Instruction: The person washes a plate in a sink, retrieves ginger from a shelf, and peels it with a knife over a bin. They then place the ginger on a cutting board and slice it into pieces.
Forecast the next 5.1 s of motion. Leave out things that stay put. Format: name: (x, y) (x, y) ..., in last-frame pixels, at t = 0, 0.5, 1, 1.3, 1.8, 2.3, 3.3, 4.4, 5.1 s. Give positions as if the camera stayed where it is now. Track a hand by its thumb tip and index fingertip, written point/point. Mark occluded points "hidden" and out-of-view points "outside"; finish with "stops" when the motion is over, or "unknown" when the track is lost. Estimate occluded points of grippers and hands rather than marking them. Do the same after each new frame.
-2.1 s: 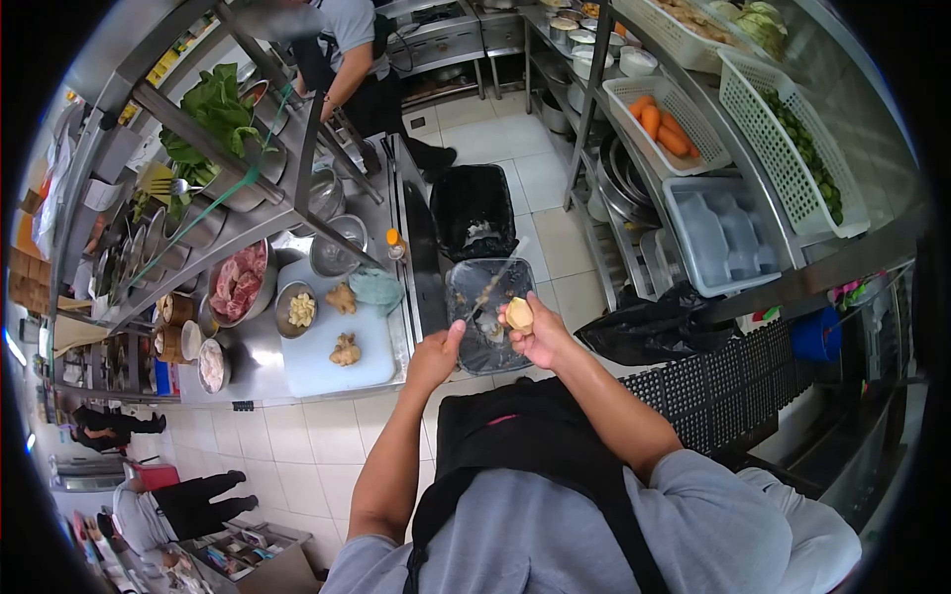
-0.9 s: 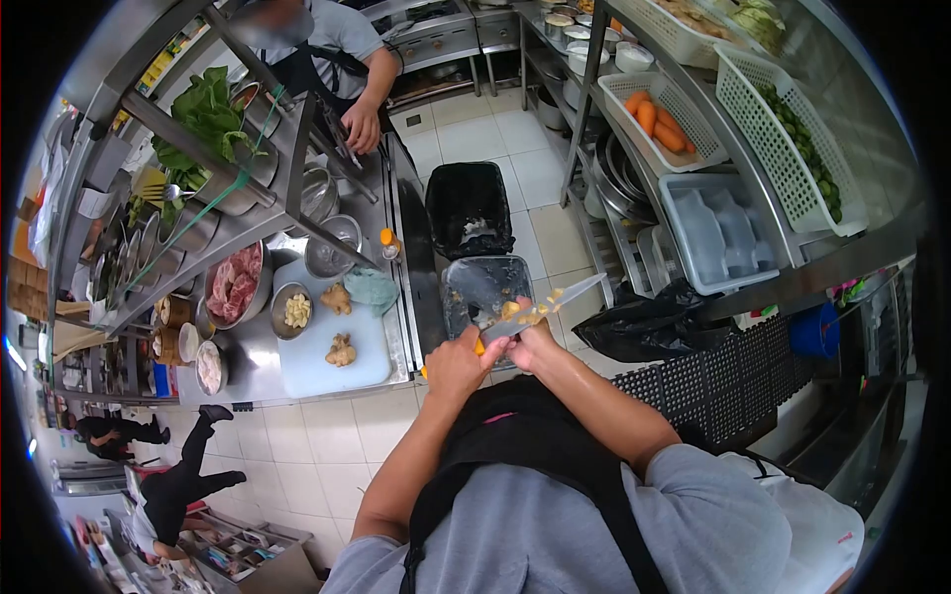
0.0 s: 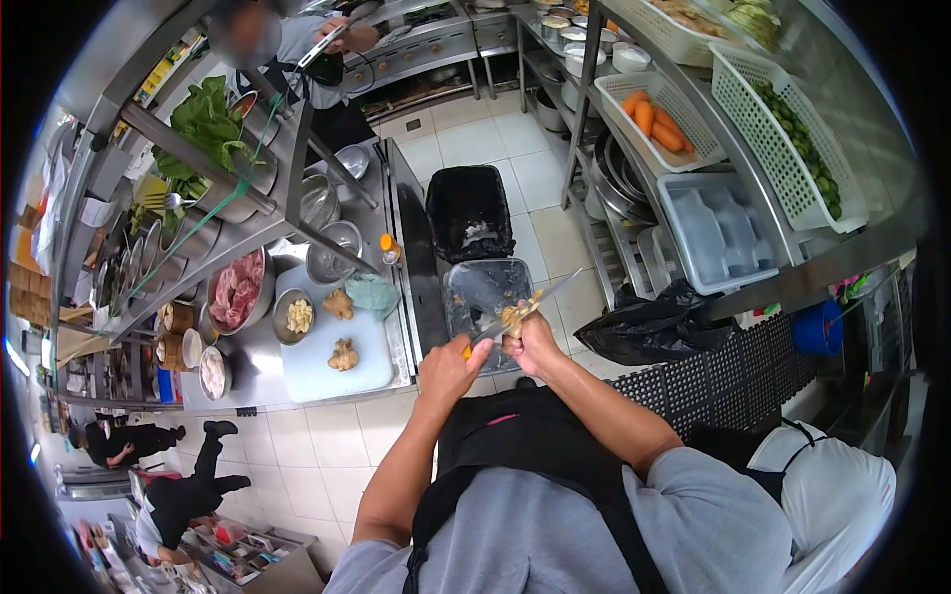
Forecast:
kitchen knife with orange handle: (513, 316) (518, 308) (517, 319) (486, 313) (452, 344) (357, 405) (314, 432) (309, 410) (315, 405)
small peeled ginger piece: (511, 318) (505, 317) (504, 326) (514, 325) (485, 368) (463, 325) (321, 337) stops
left hand: (488, 342)/(466, 355) (492, 337)/(470, 352) (492, 344)/(470, 358) (470, 340)/(453, 355) (454, 368)/(427, 367) (358, 439)/(343, 445) (324, 461)/(329, 469) (326, 433)/(335, 447) (335, 431)/(340, 445)
right hand: (523, 301)/(511, 319) (519, 304)/(506, 318) (516, 313)/(506, 322) (525, 302)/(511, 312) (475, 375)/(457, 334) (452, 336)/(454, 305) (338, 369)/(324, 354) (347, 354)/(341, 345) (335, 311)/(328, 305)

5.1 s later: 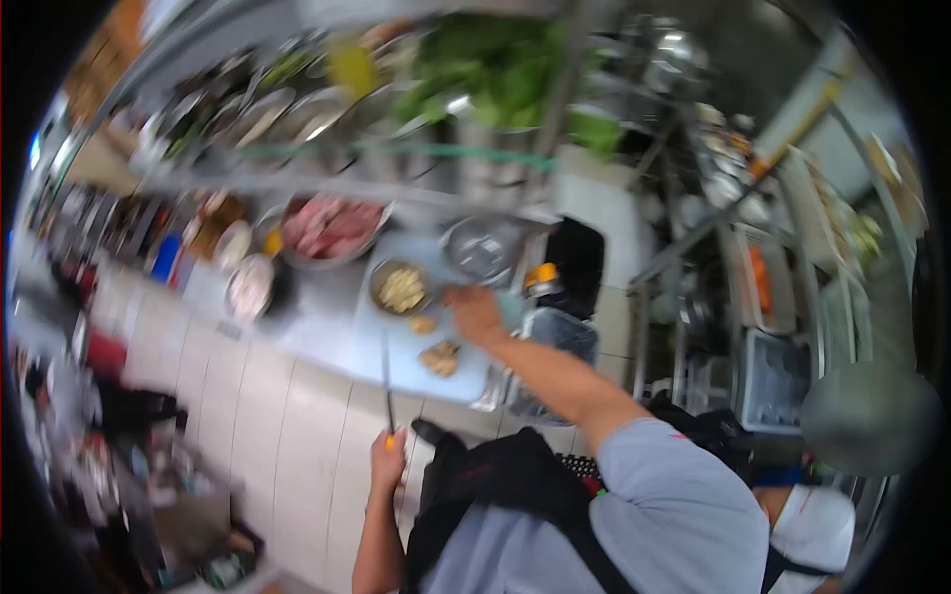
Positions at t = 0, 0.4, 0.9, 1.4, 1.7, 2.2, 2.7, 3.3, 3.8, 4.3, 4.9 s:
kitchen knife with orange handle: (388, 394) (392, 393) (403, 393) (372, 381) (413, 370) (421, 368) (422, 364) (427, 363) (417, 370) (416, 342) (386, 359)
knobby ginger root: (440, 358) (440, 358) (440, 358) (437, 353) (459, 358) (455, 354) (456, 355) (457, 355) (457, 357) (458, 361) (465, 370)
branched ginger root: (453, 298) (625, 285) hidden hidden hidden hidden hidden hidden hidden hidden hidden
small ginger offcut: hidden hidden hidden hidden hidden hidden hidden (450, 342) (450, 342) (450, 342) (479, 334)
left hand: (402, 431)/(399, 446) (409, 431)/(409, 447) (416, 428)/(412, 440) (369, 413)/(364, 425) (384, 400)/(377, 398) (389, 393)/(382, 386) (390, 384)/(385, 377) (393, 383)/(387, 377) (391, 391)/(385, 383) (390, 375)/(384, 371) (373, 398)/(369, 397)
right hand: (458, 309)/(452, 299) (642, 287)/(630, 289) (683, 257)/(671, 257) (443, 373)/(441, 354) (469, 368)/(470, 347) (459, 365)/(471, 352) (457, 366)/(471, 353) (460, 367)/(473, 359) (460, 366)/(473, 357) (453, 368)/(475, 339) (473, 347)/(478, 332)

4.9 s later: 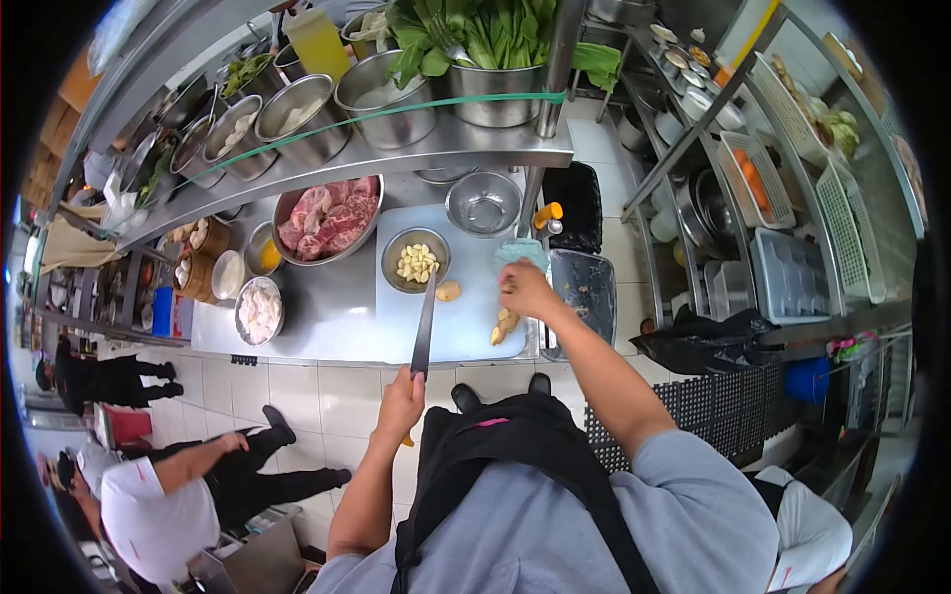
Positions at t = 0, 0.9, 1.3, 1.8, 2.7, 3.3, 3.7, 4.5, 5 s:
kitchen knife with orange handle: (423, 334) (478, 347) (473, 357) (490, 365) (498, 363) (495, 361) (475, 354) (488, 355) (459, 356)
knobby ginger root: (504, 324) (531, 305) (502, 316) (498, 315) (503, 308) (506, 310) (506, 309) (502, 313) (531, 305)
left hand: (421, 377)/(416, 378) (483, 391)/(471, 400) (479, 401)/(472, 406) (495, 413)/(484, 417) (502, 393)/(496, 403) (497, 400)/(487, 404) (479, 395)/(469, 399) (487, 394)/(478, 396) (466, 401)/(456, 404)
right hand: (506, 298)/(507, 283) (530, 315)/(518, 304) (508, 332)/(498, 304) (513, 329)/(504, 313) (516, 321)/(505, 309) (521, 323)/(511, 307) (511, 323)/(508, 300) (515, 318)/(504, 305) (523, 305)/(521, 295)

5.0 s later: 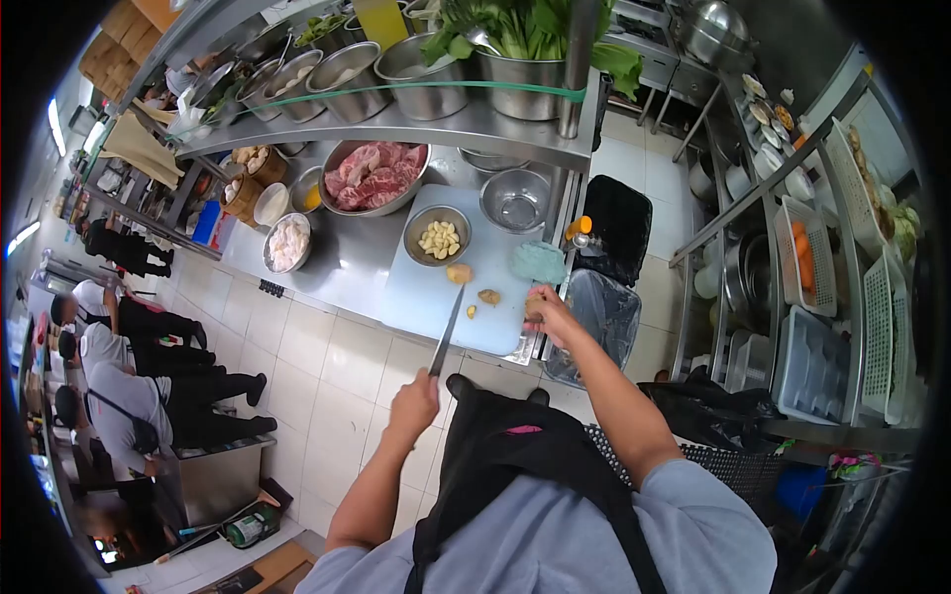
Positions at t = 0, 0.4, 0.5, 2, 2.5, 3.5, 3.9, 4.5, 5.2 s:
kitchen knife with orange handle: (446, 336) (502, 359) (533, 344) (637, 332) (673, 380) (673, 364) (675, 396) (641, 373) (670, 379)
knobby ginger root: (533, 310) (571, 300) (596, 298) (664, 360) (656, 362) (657, 371) (652, 368) (664, 379) (664, 366)
left hand: (437, 381)/(429, 380) (478, 396)/(467, 394) (506, 385)/(494, 380) (613, 349)/(581, 340) (652, 389)/(622, 364) (642, 375)/(612, 366) (654, 405)/(626, 382) (632, 380)/(598, 366) (655, 389)/(623, 368)
right hand: (525, 308)/(528, 297) (576, 288)/(567, 285) (605, 290)/(591, 289) (678, 346)/(661, 352) (669, 359)/(655, 366) (681, 360)/(662, 361) (666, 361)/(648, 365) (676, 369)/(665, 375) (673, 365)/(663, 365)

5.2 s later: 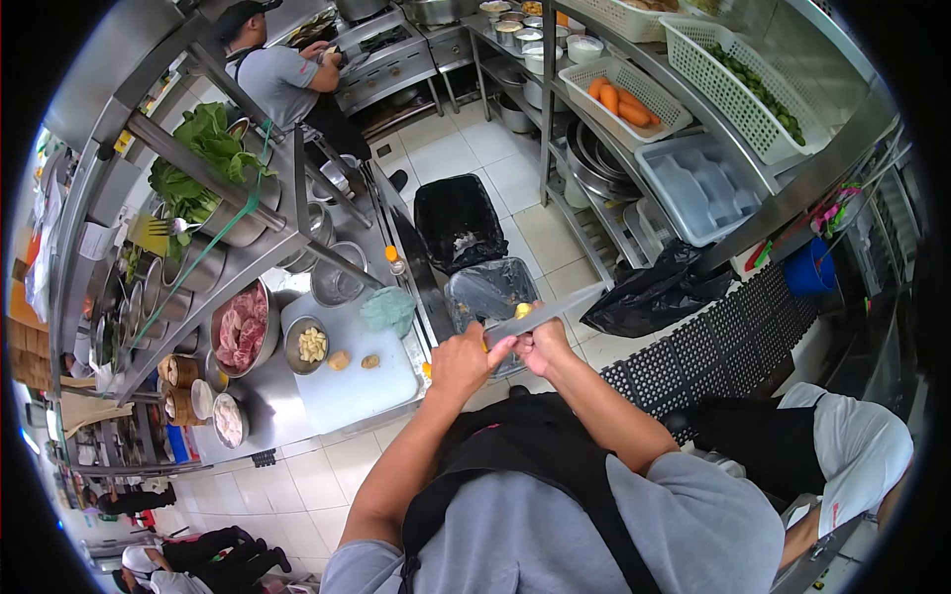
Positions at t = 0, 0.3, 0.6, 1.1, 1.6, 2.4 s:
kitchen knife with orange handle: (528, 321) (529, 314) (511, 311) (508, 306) (546, 320) (539, 317)
left hand: (514, 342)/(479, 345) (508, 337)/(476, 347) (501, 330)/(470, 346) (497, 330)/(471, 341) (521, 344)/(486, 341) (515, 341)/(482, 341)
right hand: (533, 304)/(522, 312) (533, 305)/(525, 314) (536, 303)/(524, 316) (544, 284)/(524, 305) (529, 300)/(507, 313) (523, 299)/(505, 309)

